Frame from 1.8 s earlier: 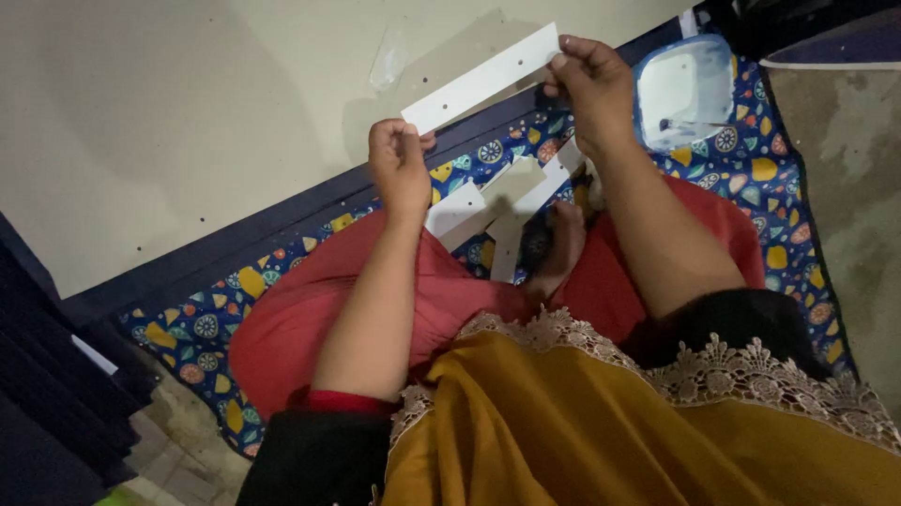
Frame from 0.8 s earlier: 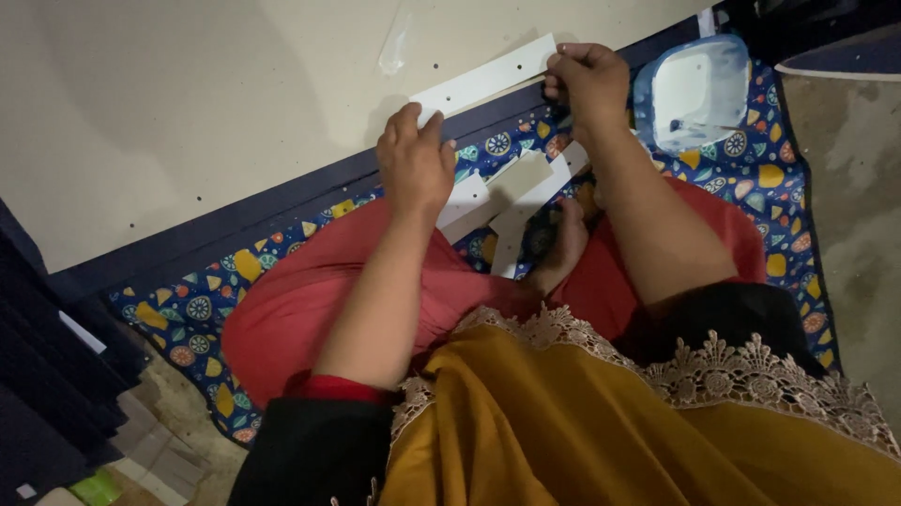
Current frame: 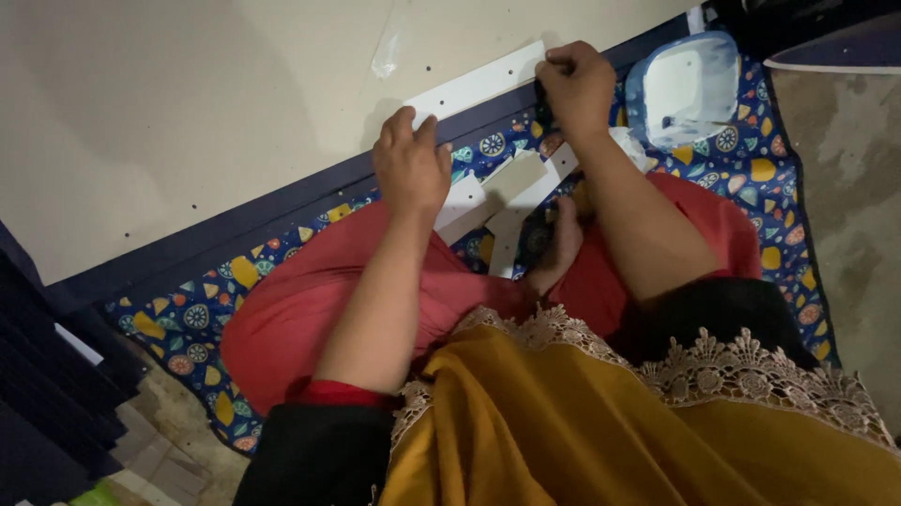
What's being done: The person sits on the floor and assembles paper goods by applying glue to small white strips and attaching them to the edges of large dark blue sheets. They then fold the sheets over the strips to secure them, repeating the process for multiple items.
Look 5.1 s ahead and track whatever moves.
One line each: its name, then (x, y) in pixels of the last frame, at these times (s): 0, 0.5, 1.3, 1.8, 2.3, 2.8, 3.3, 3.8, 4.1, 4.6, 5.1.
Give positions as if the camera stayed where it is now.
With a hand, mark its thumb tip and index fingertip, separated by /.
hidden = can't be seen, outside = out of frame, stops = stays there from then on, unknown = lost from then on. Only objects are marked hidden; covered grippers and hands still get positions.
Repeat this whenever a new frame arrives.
left hand: (445, 146)/(431, 119) (446, 147)/(432, 119) (448, 148)/(432, 119) (448, 148)/(431, 119) (452, 151)/(434, 118) (453, 156)/(448, 109) (451, 156)/(447, 110) (445, 147)/(435, 107) (434, 132)/(425, 105) (411, 133)/(383, 93) (392, 126)/(369, 85)
right hand: (543, 63)/(547, 56) (545, 69)/(545, 62) (544, 66)/(545, 63) (541, 70)/(544, 66) (538, 71)/(535, 64) (442, 130)/(447, 74) (484, 111)/(506, 46) (447, 144)/(443, 91) (465, 40)/(451, 3) (442, 2)/outside (435, 28)/outside

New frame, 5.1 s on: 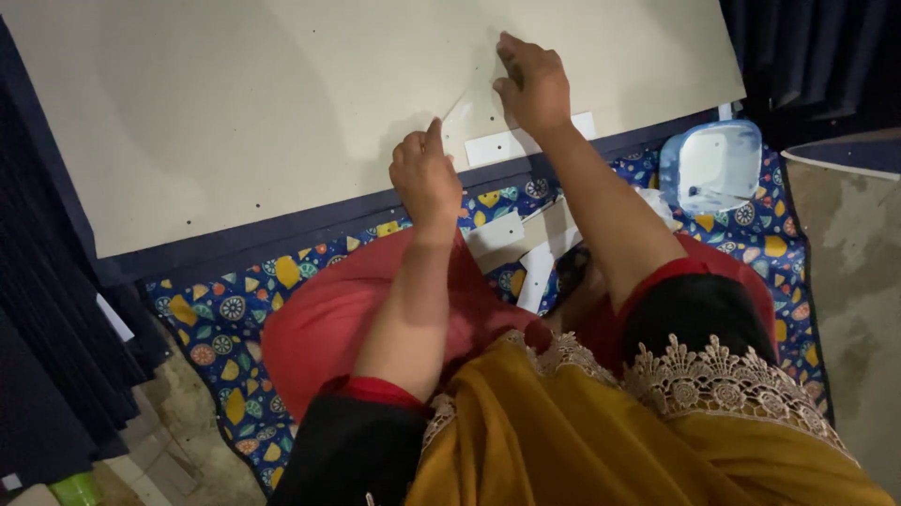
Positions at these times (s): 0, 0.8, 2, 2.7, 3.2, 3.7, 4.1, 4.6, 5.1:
white strip with two holes: (469, 90) (426, 77) (437, 69) (456, 142) (226, 178) (217, 212) stops
left hand: (445, 158)/(433, 120) (464, 134)/(451, 109) (424, 116)/(460, 108) (421, 143)/(419, 148) (167, 257)/(121, 246) (216, 253)/(181, 229) stops
right hand: (497, 82)/(505, 37) (432, 163)/(457, 121) (441, 153)/(463, 100) (506, 93)/(491, 83) (295, 199)/(277, 166) (269, 216)/(250, 190) (266, 220)/(250, 197) (267, 221)/(246, 191) (274, 219)/(254, 197)

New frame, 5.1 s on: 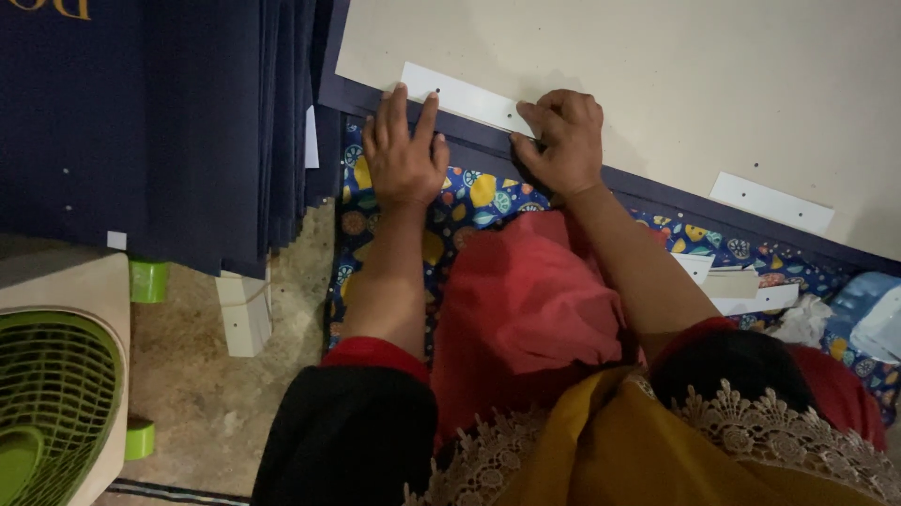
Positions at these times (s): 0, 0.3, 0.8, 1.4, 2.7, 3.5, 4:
right hand: (515, 135)/(521, 105) (514, 132)/(522, 106) (516, 131)/(524, 105) (519, 126)/(521, 109) (447, 95)/(481, 66) (443, 88)/(472, 55) (512, 112)/(530, 79)

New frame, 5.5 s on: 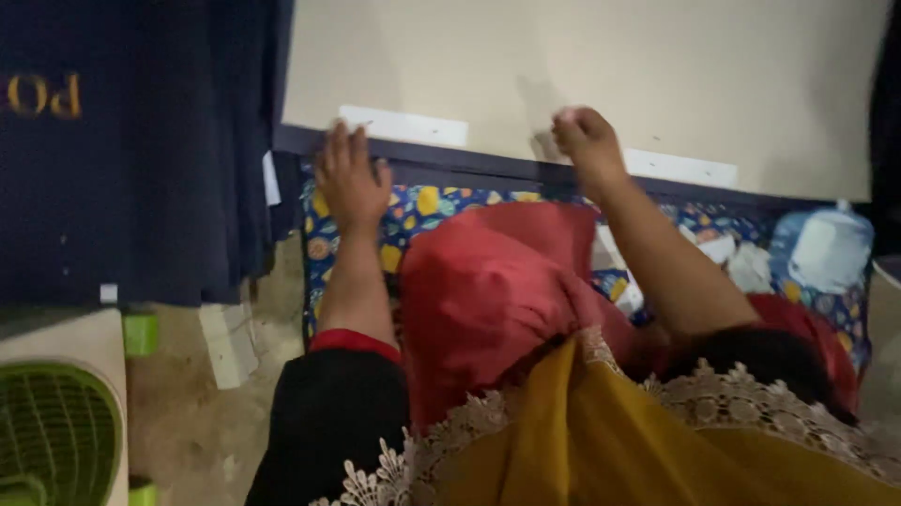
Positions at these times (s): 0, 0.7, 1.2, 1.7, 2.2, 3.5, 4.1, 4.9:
large navy sheet with beige back: (577, 70) (577, 70) (636, 31) (650, 12) outside (603, 37) (583, 69) (570, 73)
left hand: (384, 165)/(364, 128) (458, 139)/(468, 106) (591, 228)/(615, 182) (601, 217)/(608, 165) (679, 207)/(693, 138) (499, 120)/(463, 101) (536, 130)/(521, 102) (549, 157)/(525, 121)
right hand: (559, 115)/(556, 119) (759, 214)/(756, 208) (782, 191)/(789, 192) (803, 183)/(834, 160) (639, 217)/(669, 182) (566, 163)/(585, 103) (551, 163)/(561, 115) (648, 138)/(664, 91)

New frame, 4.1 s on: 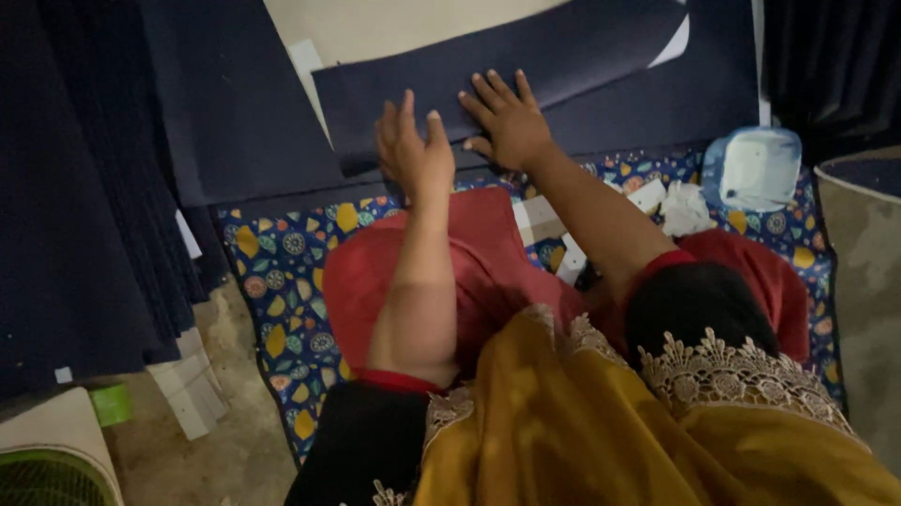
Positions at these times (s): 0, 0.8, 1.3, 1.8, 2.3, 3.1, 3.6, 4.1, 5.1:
large navy sheet with beige back: (472, 42) (462, 50) (515, 60) (490, 62) (482, 75) (484, 62) (480, 66) (476, 58) (454, 65)
left hand: (431, 116)/(409, 92) (456, 139)/(425, 109) (474, 140)/(453, 100) (446, 136)/(423, 99) (454, 134)/(420, 108) (450, 111)/(429, 84) (450, 109)/(423, 80) (414, 100)/(385, 74) (434, 118)/(372, 69)
right hand: (463, 144)/(460, 94) (557, 95)/(557, 44) (620, 140)/(623, 114) (551, 121)/(558, 79) (530, 122)/(530, 89) (503, 120)/(503, 85) (497, 110)/(498, 81) (483, 111)/(484, 80) (471, 111)/(485, 73)

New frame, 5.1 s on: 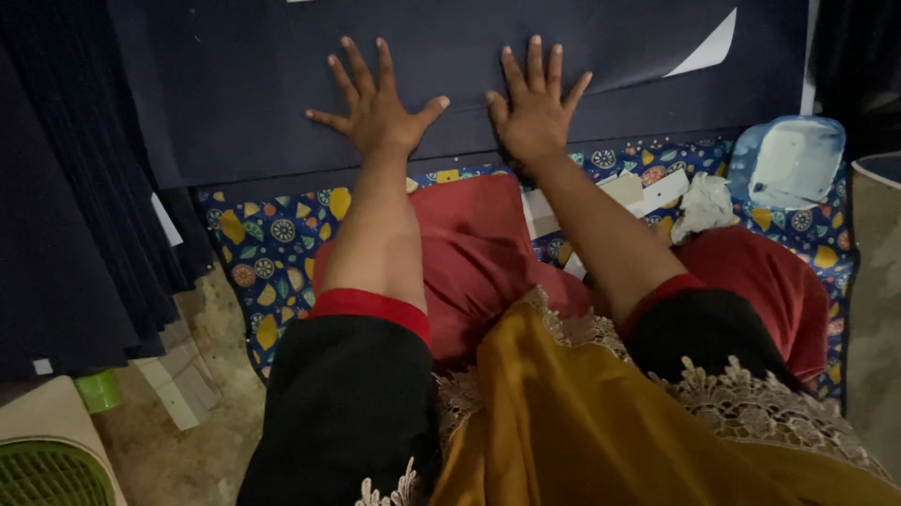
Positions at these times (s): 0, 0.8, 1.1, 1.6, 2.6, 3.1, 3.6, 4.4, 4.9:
large navy sheet with beige back: (472, 35) (501, 32) (502, 36) (509, 48) (489, 39) (483, 31) outside outside outside
left hand: (448, 100)/(379, 40) (448, 100)/(379, 37) (455, 100)/(383, 40) (459, 103)/(388, 39) (446, 89)/(379, 38) (385, 66)/(323, 52) (529, 128)/(514, 103) (488, 20)/outside (474, 11)/outside
right hand: (490, 93)/(507, 48) (594, 78)/(608, 35) (687, 76)/(710, 45) (612, 106)/(649, 62) (534, 129)/(563, 80) (499, 138)/(530, 83) (562, 54)/(580, 23) (534, 21)/outside (351, 183)/(354, 113)

